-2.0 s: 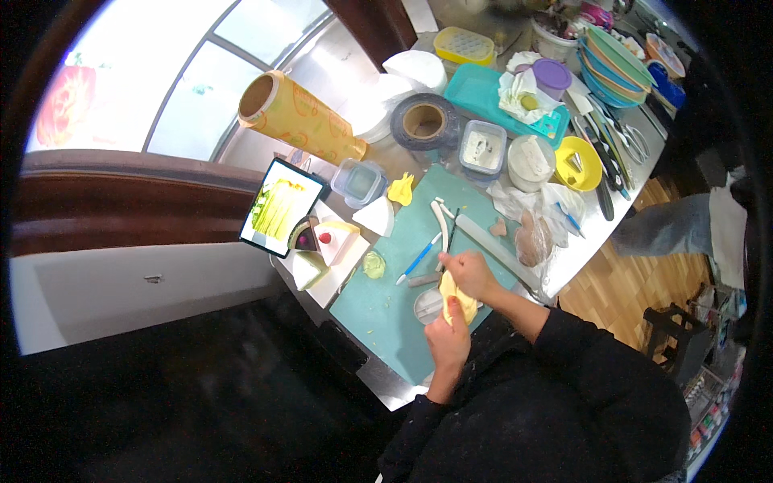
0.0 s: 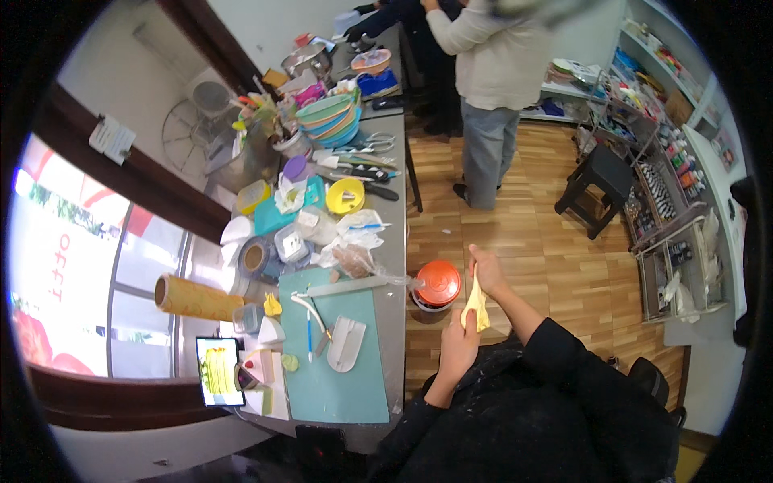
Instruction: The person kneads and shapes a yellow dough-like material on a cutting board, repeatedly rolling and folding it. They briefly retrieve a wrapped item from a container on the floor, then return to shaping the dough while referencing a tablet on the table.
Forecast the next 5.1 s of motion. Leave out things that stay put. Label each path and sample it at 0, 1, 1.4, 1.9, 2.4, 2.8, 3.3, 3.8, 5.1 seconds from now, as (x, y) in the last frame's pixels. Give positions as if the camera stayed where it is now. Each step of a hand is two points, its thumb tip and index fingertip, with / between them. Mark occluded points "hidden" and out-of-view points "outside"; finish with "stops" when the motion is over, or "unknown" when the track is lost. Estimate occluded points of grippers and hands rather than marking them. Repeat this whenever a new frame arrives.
pale yellow dough lump: (476, 304) (643, 284) (684, 204) (677, 172) (631, 194) (614, 333) (530, 454) (390, 437) (260, 352)
left hand: (468, 308)/(468, 311) (649, 277)/(636, 284) (688, 206)/(685, 210) (681, 170)/(676, 174) (639, 188)/(629, 191) (604, 348)/(587, 338) outside/(482, 468) (346, 469)/(340, 429) (344, 392)/(349, 394)
right hand: (473, 243)/(466, 266) (656, 260)/(647, 264) (692, 217)/(698, 220) (683, 169)/(673, 178) (633, 181)/(633, 202) (623, 317)/(612, 324) (486, 441)/(500, 451) (415, 448)/(364, 430) (270, 348)/(253, 344)

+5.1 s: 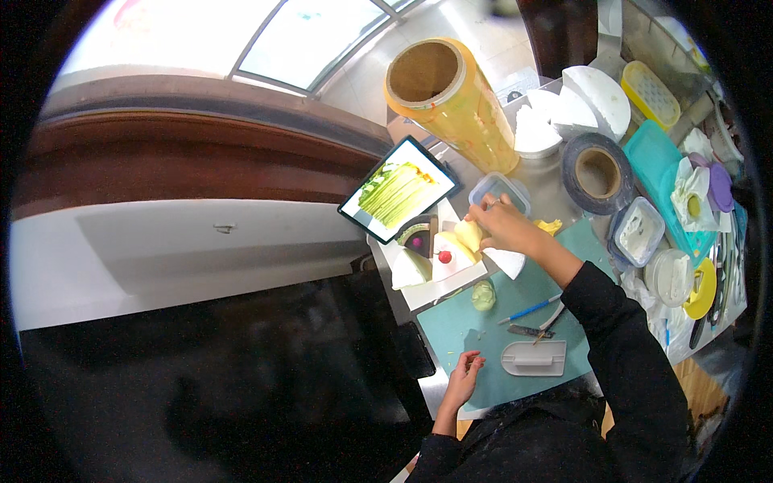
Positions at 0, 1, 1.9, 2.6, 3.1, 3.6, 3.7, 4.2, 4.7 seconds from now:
pale yellow dough lump: (469, 237) (502, 365) (532, 368) (427, 413) (504, 346) (514, 409) (525, 426) (541, 411) (540, 413)
small bright yellow dough piece: (548, 227) (540, 234) (549, 342) (592, 314) (585, 257) stops
left hand: (478, 358)/(478, 352) (497, 368)/(504, 353) (548, 338)/(547, 343) (432, 382)/(463, 398) (464, 327)/(490, 311) (515, 421)/(499, 356) (520, 432)/(510, 375) (551, 414)/(537, 403) (513, 424)/(516, 417)
right hand: (481, 246)/(471, 220) (546, 250)/(553, 222) (552, 362)/(553, 335) (578, 319)/(575, 310) (516, 363)/(520, 317) (511, 424)/(517, 396) (526, 439)/(524, 414) (564, 396)/(544, 401) (583, 382)/(576, 373)

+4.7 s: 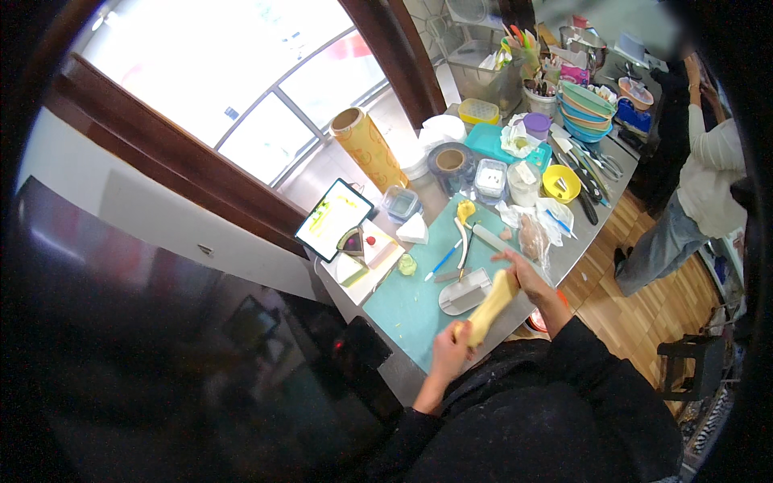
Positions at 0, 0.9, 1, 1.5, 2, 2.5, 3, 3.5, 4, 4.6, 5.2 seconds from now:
pale yellow dough lump: (489, 308) (505, 281) (498, 275) (492, 316) (494, 327) (589, 297) (644, 361) (670, 352) (654, 369) (667, 367) (600, 341)
left hand: (469, 321)/(472, 326) (475, 283)/(473, 283) (480, 280)/(461, 270) (487, 317)/(479, 285) (476, 294)/(492, 316) (552, 273)/(572, 280) (652, 335)/(643, 358) (655, 330)/(661, 339) (653, 323)/(655, 342) (657, 326)/(658, 349) (585, 333)/(584, 338)
right hand: (501, 259)/(496, 265) (528, 231)/(508, 246) (530, 234)/(513, 236) (512, 294)/(500, 294) (505, 316)/(503, 324) (607, 322)/(626, 296) (664, 331)/(650, 346) (685, 374)/(689, 361) (676, 378)/(667, 385) (692, 363)/(691, 348) (638, 328)/(631, 319)

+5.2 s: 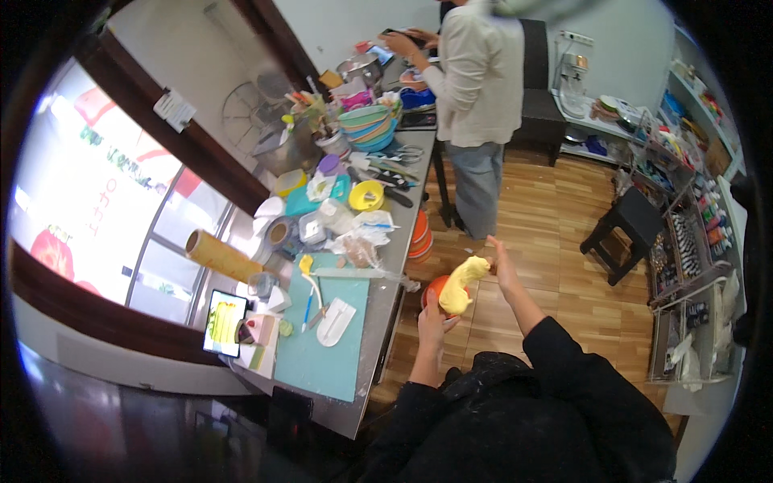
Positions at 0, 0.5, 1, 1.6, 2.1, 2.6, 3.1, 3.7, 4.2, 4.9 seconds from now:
pale yellow dough lump: (460, 285) (403, 298) (397, 317) (394, 317) (466, 378) (377, 303) (360, 254) (298, 231) (339, 228) (321, 226)
left hand: (433, 289)/(446, 293) (388, 295)/(394, 295) (366, 309)/(366, 313) (408, 327)/(388, 314) (449, 385)/(454, 377) (387, 320)/(377, 302) (379, 269)/(364, 262) (295, 247)/(304, 244) (355, 238)/(350, 236) (306, 222)/(315, 224)
right hand: (489, 250)/(479, 249) (401, 303)/(411, 298) (411, 298)/(405, 313) (419, 276)/(415, 265) (509, 304)/(489, 348) (378, 313)/(372, 287) (338, 213)/(355, 237) (311, 240)/(306, 218) (327, 186)/(341, 208) (323, 195)/(318, 185)

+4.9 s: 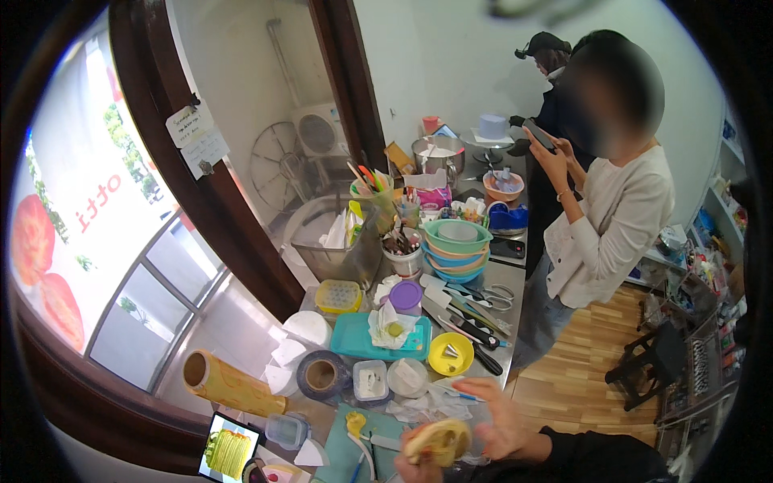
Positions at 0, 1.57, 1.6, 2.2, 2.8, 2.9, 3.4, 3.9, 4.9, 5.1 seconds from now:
pale yellow dough lump: (437, 442) (482, 461) (486, 458) (450, 422) (455, 460) (462, 465) (445, 423) (446, 434) (440, 449) outside
left hand: (421, 442)/(417, 425) (449, 460)/(448, 447) (458, 460)/(450, 450) (418, 459)/(413, 425) (455, 471)/(439, 439) (449, 476)/(433, 452) (399, 455)/(408, 426) (423, 439)/(425, 434) (457, 454)/(437, 448) (461, 476)/(438, 472)
right hand: (476, 431)/(459, 402) (480, 465)/(441, 467) (482, 463)/(448, 468) (543, 463)/(495, 389) (470, 456)/(448, 446) (473, 458)/(456, 454) (505, 402)/(500, 361) (441, 459)/(440, 425) (462, 412)/(458, 419) (425, 471)/(433, 467)

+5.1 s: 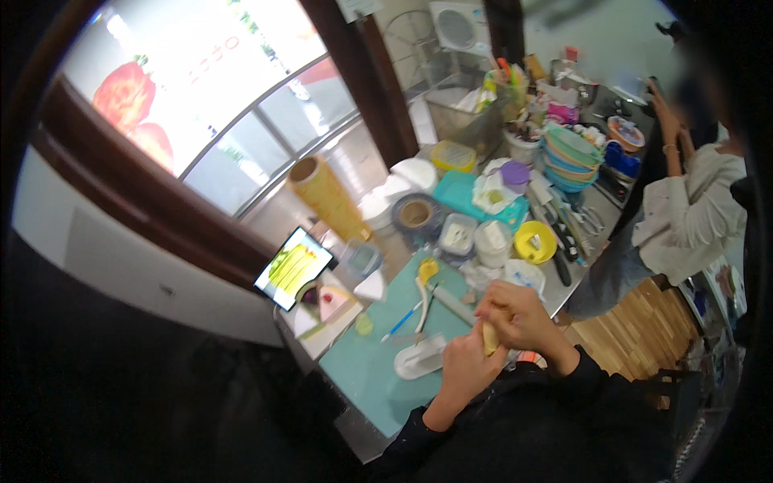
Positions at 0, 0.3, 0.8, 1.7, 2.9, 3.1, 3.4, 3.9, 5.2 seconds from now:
pale yellow dough lump: (489, 337) (438, 360) (358, 420) (376, 389) stops
pink cake slice with cherry: (333, 299) (333, 299) (333, 299) (333, 299) (350, 306) (350, 304) (347, 302) (348, 294) (336, 292)
dark chocolate cake slice: (309, 297) (309, 297) (309, 297) (309, 297) (309, 297) (309, 297) (309, 297) (325, 298) (321, 314)
left hand: (507, 339)/(488, 328) (447, 371)/(430, 345) (331, 407)/(347, 373) (363, 353)/(363, 347) (335, 320)/(345, 314) (324, 312)/(340, 306) (307, 297)/(307, 293) (312, 286)/(316, 288) (328, 348)/(296, 315)
right hand: (487, 303)/(492, 309) (440, 315)/(438, 339) (347, 417)/(341, 377) (336, 265)/(335, 275) (372, 324)/(370, 296) (362, 327)/(363, 293) (359, 326)/(359, 287) (360, 318)/(358, 275) (356, 307)/(332, 269)

